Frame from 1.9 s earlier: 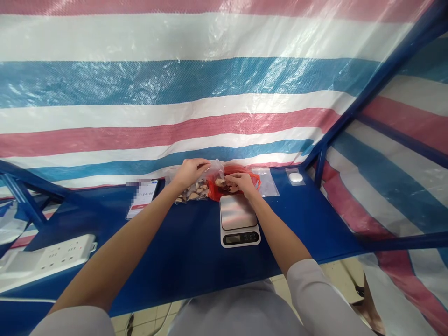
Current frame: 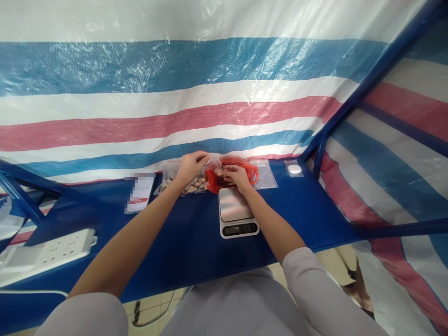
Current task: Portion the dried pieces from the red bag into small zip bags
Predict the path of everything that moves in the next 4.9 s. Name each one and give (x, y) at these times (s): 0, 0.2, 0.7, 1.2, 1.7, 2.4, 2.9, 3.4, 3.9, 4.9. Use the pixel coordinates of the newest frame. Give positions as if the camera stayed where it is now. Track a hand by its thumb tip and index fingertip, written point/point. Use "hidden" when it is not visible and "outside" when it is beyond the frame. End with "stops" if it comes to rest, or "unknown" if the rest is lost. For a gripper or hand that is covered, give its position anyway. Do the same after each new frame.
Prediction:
left hand: (209, 158)/(211, 160) (210, 157)/(211, 160) (209, 157)/(210, 159) (207, 156)/(208, 158) (208, 157)/(207, 159) (207, 153)/(206, 154) (209, 157)/(207, 160) (208, 163)/(206, 167) stops

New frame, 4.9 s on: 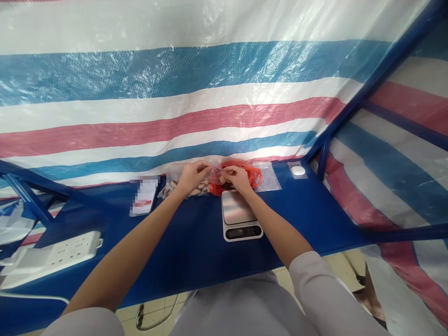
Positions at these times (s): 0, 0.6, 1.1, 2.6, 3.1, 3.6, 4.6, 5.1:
small clear zip bag: (216, 171) (216, 170) (216, 168) (216, 173) (219, 186) (249, 183) (269, 174) (268, 176)
left hand: (212, 168)/(211, 170) (212, 168)/(212, 168) (213, 170)/(215, 171) (205, 166)/(202, 168) (212, 173)/(211, 173) (234, 184)/(231, 182) (278, 199)/(276, 190) (281, 199)/(275, 188)
right hand: (223, 175)/(223, 172) (224, 175)/(223, 171) (223, 173)/(224, 170) (233, 170)/(233, 170) (238, 176)/(236, 172) (258, 179)/(257, 173) (263, 161)/(259, 162) (271, 168)/(263, 167)

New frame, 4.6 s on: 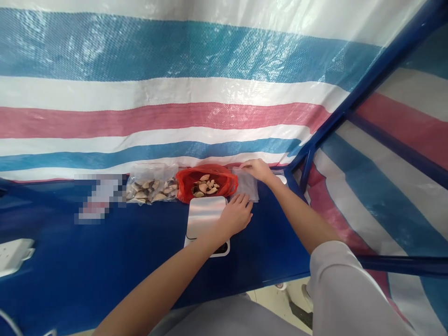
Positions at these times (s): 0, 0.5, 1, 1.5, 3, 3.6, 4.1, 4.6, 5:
left hand: (252, 213)/(252, 202) (256, 213)/(252, 199) (254, 214)/(247, 199) (254, 210)/(247, 196) (171, 227)/(172, 211) (173, 225)/(173, 207) (172, 225)/(171, 208) (161, 211)/(162, 198) (154, 197)/(157, 185)
right hand: (243, 169)/(239, 169) (249, 177)/(242, 175) (245, 186)/(240, 181) (245, 184)/(240, 178) (236, 218)/(232, 208) (235, 218)/(231, 208) (237, 218)/(232, 209) (239, 207)/(234, 201) (237, 207)/(233, 199)

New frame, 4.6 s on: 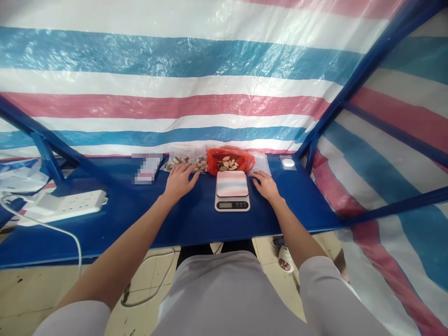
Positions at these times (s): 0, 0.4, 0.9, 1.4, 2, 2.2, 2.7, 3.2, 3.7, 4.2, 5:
small clear zip bag with dried pieces: (176, 160) (176, 160) (176, 160) (181, 163) (181, 165) (180, 164) (182, 160) (213, 169) (217, 174) stops
left hand: (198, 172)/(197, 166) (190, 165)/(191, 158) (189, 164)/(191, 157) (183, 170)/(187, 161) (183, 163)/(185, 161) (180, 160)/(183, 158) (189, 158)/(187, 154) (210, 170)/(210, 167) (209, 174)/(207, 174) (213, 177)/(212, 174) (224, 164)/(221, 169)
right hand: (254, 179)/(250, 175) (252, 180)/(248, 175) (252, 179)/(248, 175) (252, 179)/(248, 175) (253, 179)/(248, 175) (254, 179)/(249, 174) (254, 172)/(247, 168) (232, 163)/(230, 155) (229, 169)/(229, 164) (222, 171)/(223, 166) (225, 166)/(223, 163)

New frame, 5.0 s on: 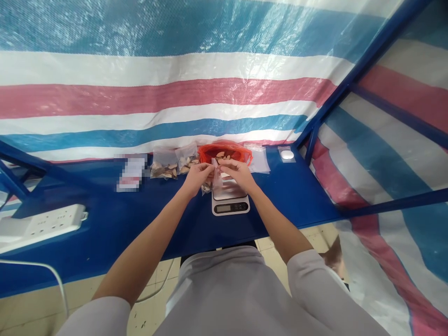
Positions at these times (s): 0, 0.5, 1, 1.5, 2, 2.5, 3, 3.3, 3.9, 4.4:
small clear zip bag with dried pieces: (216, 179) (215, 180) (213, 181) (213, 180) (214, 182) (214, 179) (214, 178) (214, 180) (212, 179) (212, 169)
left hand: (219, 165)/(216, 171) (221, 166)/(218, 169) (219, 168)/(215, 171) (219, 165)/(216, 169) (221, 168)/(218, 171) (216, 170)/(212, 173) (217, 167)/(215, 169) (209, 171)/(205, 174) (207, 177)/(207, 166) (210, 182)/(210, 170)
right hand: (220, 168)/(218, 164) (218, 172)/(217, 168) (220, 171)/(217, 173) (218, 170)/(216, 171) (215, 171)/(217, 174) (220, 167)/(222, 170) (216, 168)/(216, 170) (221, 169)/(223, 172) (220, 168)/(220, 172) (220, 158)/(219, 160)

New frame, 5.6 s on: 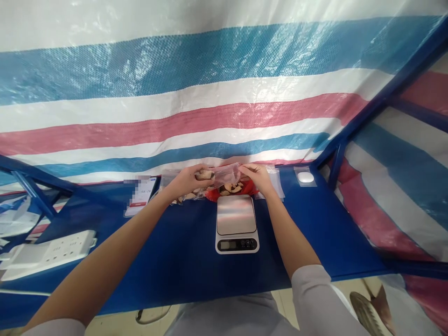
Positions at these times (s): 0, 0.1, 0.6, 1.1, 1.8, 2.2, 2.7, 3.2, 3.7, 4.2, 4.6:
small clear zip bag with dried pieces: (218, 175) (218, 173) (220, 172) (223, 171) (225, 172) (226, 172) (226, 173) (225, 169) (223, 164) (222, 167) (221, 167)
left hand: (215, 182)/(211, 173) (215, 181)/(212, 173) (216, 177)/(214, 165) (217, 172)/(216, 163) (220, 170)/(218, 165) (218, 164)/(216, 167) (221, 164)/(218, 167) (222, 158)/(221, 162) (213, 151)/(212, 155) (211, 154)/(211, 157) (213, 155)/(213, 159)
right hand: (239, 168)/(238, 172) (241, 166)/(239, 168) (238, 171)/(237, 172) (238, 171)/(236, 172) (238, 173)/(235, 174) (236, 173)/(234, 174) (237, 174)/(235, 176) (235, 174)/(235, 175) (232, 175)/(231, 177) (235, 178)/(234, 179) (238, 171)/(236, 171)

